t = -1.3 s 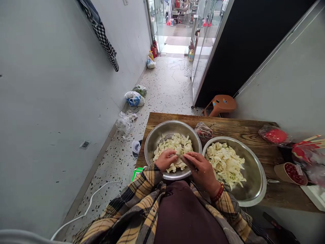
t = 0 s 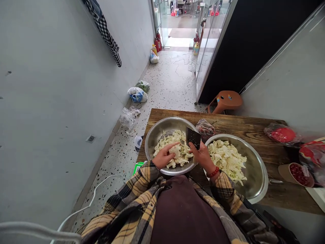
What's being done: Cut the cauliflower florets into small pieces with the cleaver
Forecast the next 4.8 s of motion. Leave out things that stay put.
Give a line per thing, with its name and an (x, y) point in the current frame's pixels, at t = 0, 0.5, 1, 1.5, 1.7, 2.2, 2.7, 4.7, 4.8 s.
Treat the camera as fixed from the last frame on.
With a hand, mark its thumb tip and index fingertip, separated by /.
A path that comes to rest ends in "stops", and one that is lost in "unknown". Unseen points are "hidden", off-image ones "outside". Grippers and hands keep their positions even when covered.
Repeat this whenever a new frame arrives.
cleaver with wooden handle: (193, 140) (199, 151) (204, 153) (204, 157) (202, 157) (206, 154) (227, 165) (207, 155) (203, 154)
medium cauliflower floret: (174, 150) (180, 147) (186, 149) (189, 151) (190, 152) (195, 154) (211, 161) hidden hidden
left hand: (177, 155)/(179, 144) (183, 151)/(182, 144) (190, 154)/(190, 145) (194, 155)/(195, 150) (196, 155)/(197, 154) (199, 159)/(200, 151) (214, 166)/(215, 158) (165, 141)/(168, 135) (168, 142)/(172, 139)
right hand: (189, 144)/(189, 140) (196, 157)/(198, 164) (200, 159)/(202, 164) (202, 162)/(196, 158) (201, 161)/(196, 156) (203, 159)/(201, 160) (222, 167)/(219, 171) (203, 159)/(203, 164) (200, 157)/(200, 161)

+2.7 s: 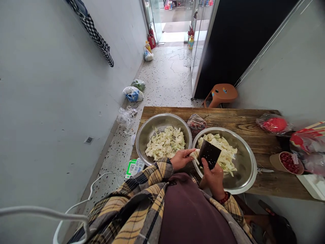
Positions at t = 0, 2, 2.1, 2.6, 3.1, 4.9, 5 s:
cleaver with wooden handle: (209, 157) (191, 149) (187, 148) (167, 151) stops
large cauliflower floret: hidden (153, 139) (153, 142) (162, 147) (161, 152) stops
left hand: (196, 159)/(199, 152) (150, 137)/(154, 132) (151, 139)/(157, 135) (165, 148)/(166, 149) (164, 151)/(165, 150) (168, 154)/(167, 157) (166, 152)/(167, 155)
right hand: (203, 160)/(203, 163) (186, 153)/(188, 158) (182, 151)/(184, 155) (170, 153)/(165, 145) (171, 149)/(170, 150) (167, 155)/(163, 149) (164, 152)/(162, 148)

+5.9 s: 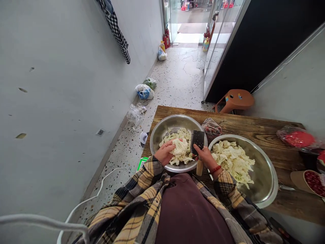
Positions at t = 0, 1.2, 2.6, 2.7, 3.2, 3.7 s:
cleaver with wooden handle: (198, 144) (233, 157) (262, 163) (267, 162) (264, 176) (253, 176)
large cauliflower floret: (179, 146) (210, 150) (238, 161) (235, 160) (239, 157) (238, 157)
left hand: (176, 147)/(181, 141) (213, 152)/(211, 144) (238, 163)/(234, 153) (237, 162)/(233, 153) (244, 159)/(239, 151) (247, 163)/(240, 154)
right hand: (193, 145)/(193, 150) (226, 159)/(217, 159) (256, 165)/(247, 169) (262, 165)/(253, 168) (261, 180)/(253, 167) (249, 178)/(244, 165)

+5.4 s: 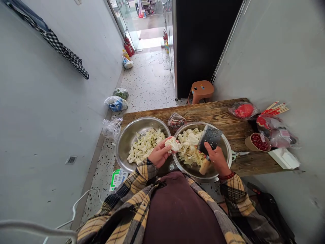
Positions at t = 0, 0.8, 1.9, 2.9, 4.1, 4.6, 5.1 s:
cleaver with wooden handle: (210, 142) (195, 148) hidden (186, 153) (208, 143) (210, 146) (182, 152)
left hand: (172, 147)/(174, 138) (176, 144)/(176, 134) (177, 145)/(178, 136) (184, 151)/(181, 143) (179, 143)/(180, 139) (184, 141)/(182, 137) (137, 143)/(137, 144)
right hand: (206, 143)/(202, 147) (189, 153)/(188, 158) unknown

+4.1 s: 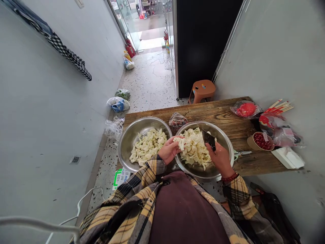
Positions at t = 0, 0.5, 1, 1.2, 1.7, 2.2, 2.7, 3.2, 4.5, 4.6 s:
cleaver with wooden handle: (209, 142) (211, 145) (183, 151) (180, 149) (171, 150) (163, 149) (132, 161) (141, 156) (158, 148) (169, 149)
small cauliflower floret: hidden hidden hidden hidden (141, 155) (130, 155) (132, 158) (138, 156) (136, 151) (136, 147)
left hand: (180, 142)/(181, 138) (185, 140)/(183, 136) (139, 142)/(138, 144) (144, 152)/(142, 152) (144, 156)/(143, 153) (132, 154)/(137, 153) (138, 161)/(138, 161) (140, 158)/(140, 160) (133, 149)/(136, 148) (137, 146)/(137, 145)
right hand: (207, 145)/(207, 143) (206, 148)/(205, 150) (180, 158)/(182, 158) (177, 155)/(180, 157) (168, 157)/(172, 159) (154, 155)/(159, 154) (135, 163)/(126, 155) (139, 160)/(138, 158) (153, 153)/(160, 156) (163, 153)/(168, 157)

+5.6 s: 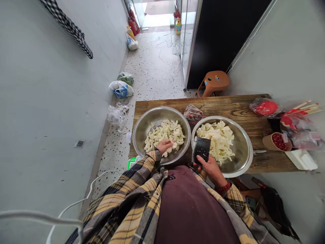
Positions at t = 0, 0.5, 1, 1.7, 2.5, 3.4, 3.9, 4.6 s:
cleaver with wooden handle: (202, 151) (180, 148) (180, 151) (176, 155) (195, 146) (197, 146) (180, 144) (179, 139)
small cauliflower floret: (173, 146) (175, 146) (174, 148) (172, 152) (199, 130) hidden hidden hidden
small cauliflower floret: hidden hidden hidden hidden hidden (163, 141) (164, 143) (175, 152)
left hand: (175, 144)/(175, 145) (178, 147)/(177, 152) (176, 150)/(175, 154) (173, 153)/(172, 158) (199, 135)/(201, 126) (165, 144)/(167, 140) (169, 141)/(168, 140) (177, 152)/(177, 152)
right hand: (197, 155)/(197, 160) (181, 151)/(174, 143) (176, 153)/(174, 149) (173, 155)/(171, 153) (190, 145)/(188, 149) (190, 148)/(190, 151) (179, 148)/(176, 146) (177, 144)/(177, 147)

